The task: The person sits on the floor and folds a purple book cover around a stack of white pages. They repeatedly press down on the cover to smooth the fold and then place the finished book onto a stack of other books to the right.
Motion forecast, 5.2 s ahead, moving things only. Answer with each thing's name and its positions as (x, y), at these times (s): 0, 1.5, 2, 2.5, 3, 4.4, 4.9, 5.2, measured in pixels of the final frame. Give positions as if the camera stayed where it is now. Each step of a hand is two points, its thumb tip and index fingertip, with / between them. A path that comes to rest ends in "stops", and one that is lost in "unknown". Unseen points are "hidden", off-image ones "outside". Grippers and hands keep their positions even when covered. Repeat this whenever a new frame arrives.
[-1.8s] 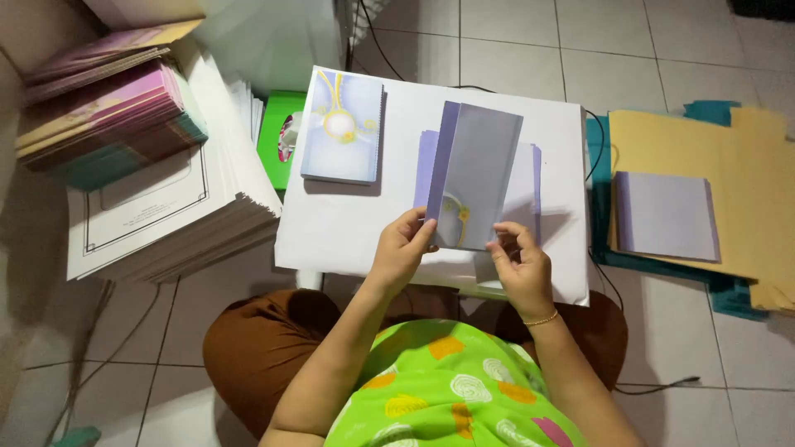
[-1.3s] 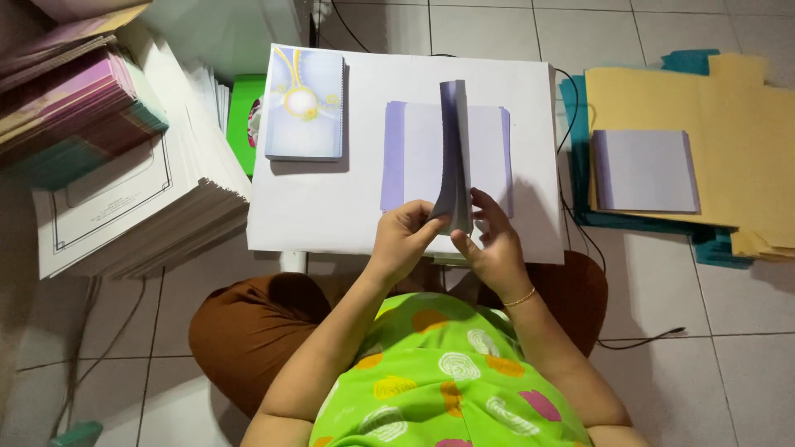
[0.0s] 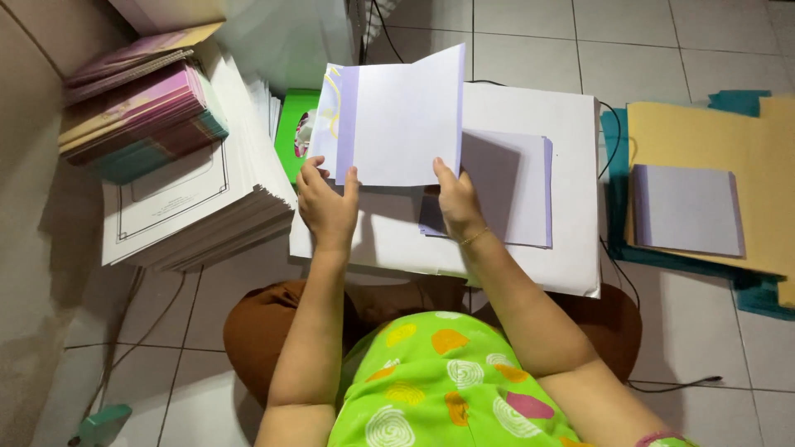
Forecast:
purple book cover with gold ornament: (395, 122) (351, 127) stops
left hand: (352, 173)/(321, 160) (468, 174)/(450, 144) stops
right hand: (428, 151)/(440, 161) (477, 181)/(494, 152) (479, 204)/(498, 175) (492, 232)/(509, 203) (482, 152)/(499, 126) (485, 170)/(505, 147) (537, 231)/(563, 206) (478, 214)/(494, 184)

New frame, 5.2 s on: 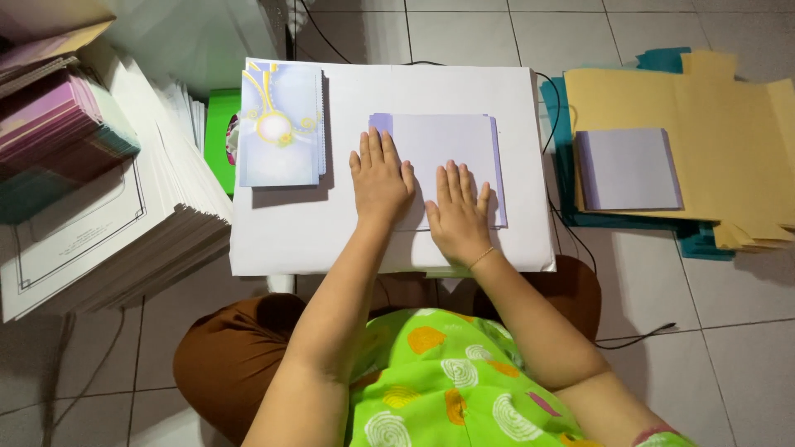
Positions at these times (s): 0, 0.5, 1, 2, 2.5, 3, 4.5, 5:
left hand: (406, 163)/(386, 136) (407, 164)/(386, 136) (406, 163)/(385, 135) (407, 163)/(385, 135) (449, 190)/(434, 157) (463, 146)/(448, 114) (462, 201)/(453, 167) (420, 216)/(399, 183)
right hand: (427, 203)/(439, 170) (425, 159)/(441, 132) (480, 218)/(501, 189) (429, 208)/(444, 174) (470, 192)/(490, 164) stops

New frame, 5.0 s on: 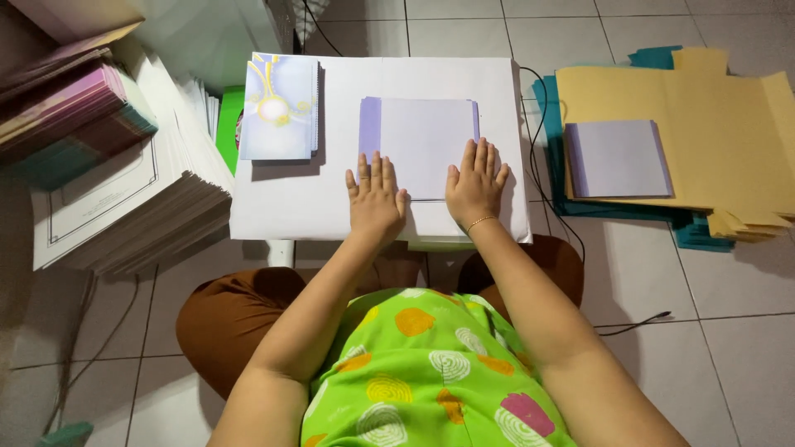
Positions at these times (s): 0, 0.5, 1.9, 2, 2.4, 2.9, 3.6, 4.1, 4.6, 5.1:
stack of opened purple covers: (420, 149) (420, 149) (420, 149) (420, 149) (420, 149) (420, 149) (420, 149) (420, 149) (413, 160) (407, 210)
left hand: (404, 190)/(386, 161) (444, 119)/(431, 92) (444, 119)/(429, 93) (444, 123)/(430, 97) (417, 185)/(410, 156) (427, 186)/(414, 155) (445, 173)/(437, 141) (383, 191)/(370, 160) (391, 203)/(365, 173) (377, 264)/(355, 233)
right hand: (452, 167)/(470, 144) (452, 169)/(471, 143) (453, 171)/(471, 144) (452, 172)/(471, 145) (452, 168)/(469, 144) (451, 168)/(470, 145) (452, 170)/(470, 145) (451, 168)/(469, 142) (459, 175)/(468, 154) (459, 226)/(465, 203)

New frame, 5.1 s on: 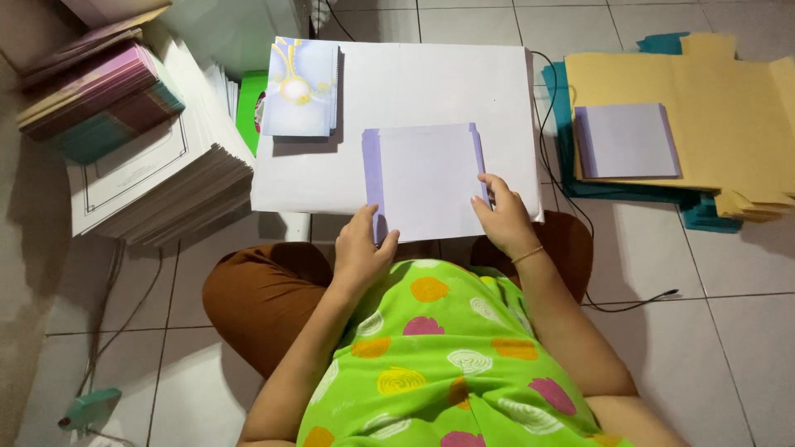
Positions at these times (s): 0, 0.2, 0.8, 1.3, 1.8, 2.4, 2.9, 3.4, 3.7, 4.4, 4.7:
stack of opened purple covers: (425, 183) (425, 197) (428, 195) (463, 126) (452, 152) (444, 166) (505, 89) (670, 96) (650, 128) (632, 142) (630, 140)
left hand: (396, 234)/(374, 206) (373, 228)/(353, 208) (372, 216)/(378, 193) (373, 176)/(381, 149) (389, 168)/(391, 160) (392, 193)/(389, 167) (435, 159)/(441, 129) (600, 142)/(601, 126) (609, 154)/(599, 143) (590, 162)/(587, 163) (588, 166)/(583, 162)
right hand: (475, 198)/(481, 177) (477, 216)/(482, 192) (489, 225)/(502, 208) (511, 177)/(511, 172) (489, 181)/(496, 156) (492, 200)/(499, 194) (578, 144)/(579, 145) (667, 142)/(665, 148) (656, 166)/(659, 168) (631, 176)/(637, 185) (628, 174)/(635, 183)

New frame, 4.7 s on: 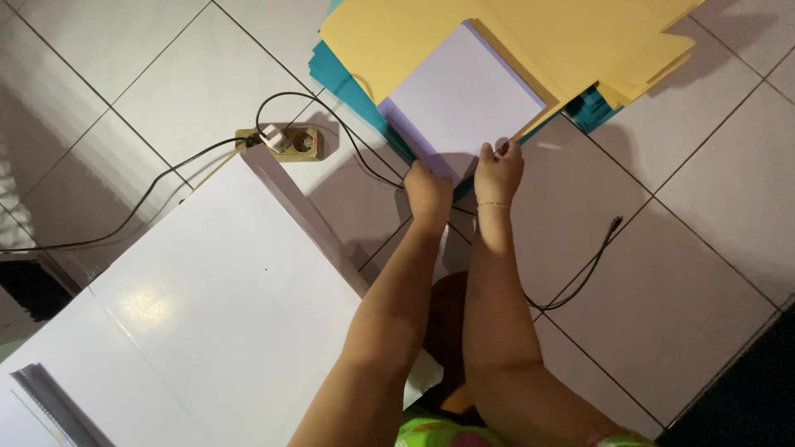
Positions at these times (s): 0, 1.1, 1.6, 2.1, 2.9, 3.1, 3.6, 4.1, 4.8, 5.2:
purple book cover with gold ornament: (25, 418) (25, 418) (25, 418) (80, 437) outside outside (201, 426) (239, 405) (230, 423) (230, 423)
stack of opened purple covers: (462, 101) (442, 138) stops
white tabletop board: (205, 345) (241, 333) (213, 350) (165, 441) stops
left hand: (440, 178)/(432, 175) outside outside outside outside outside outside outside (220, 420)/(189, 385) (220, 417)/(182, 387)
right hand: (488, 145)/(502, 142) (360, 279)/(361, 265) (366, 242)/(365, 223) outside outside outside (275, 426)/(265, 408) (316, 366)/(290, 368) (195, 354)/(183, 307) (302, 440)/(276, 399)

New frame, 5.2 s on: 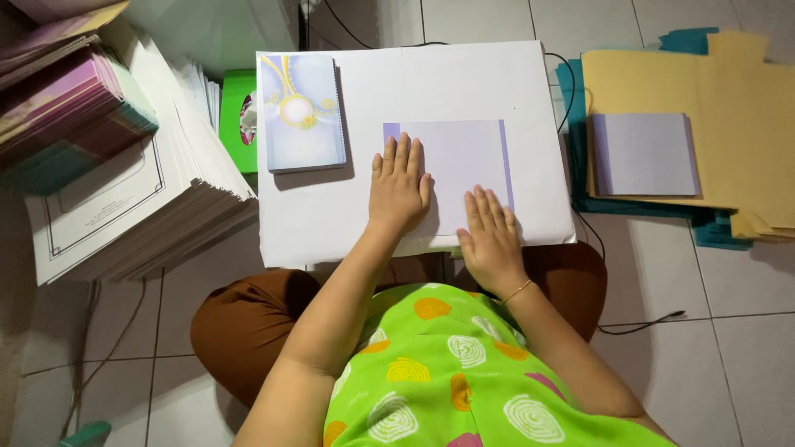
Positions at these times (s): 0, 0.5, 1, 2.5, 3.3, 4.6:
right hand: (459, 231)/(466, 195) (431, 203)/(440, 169) (433, 199)/(447, 164) (488, 209)/(512, 180) (434, 157)/(450, 127) (434, 155)/(448, 125)

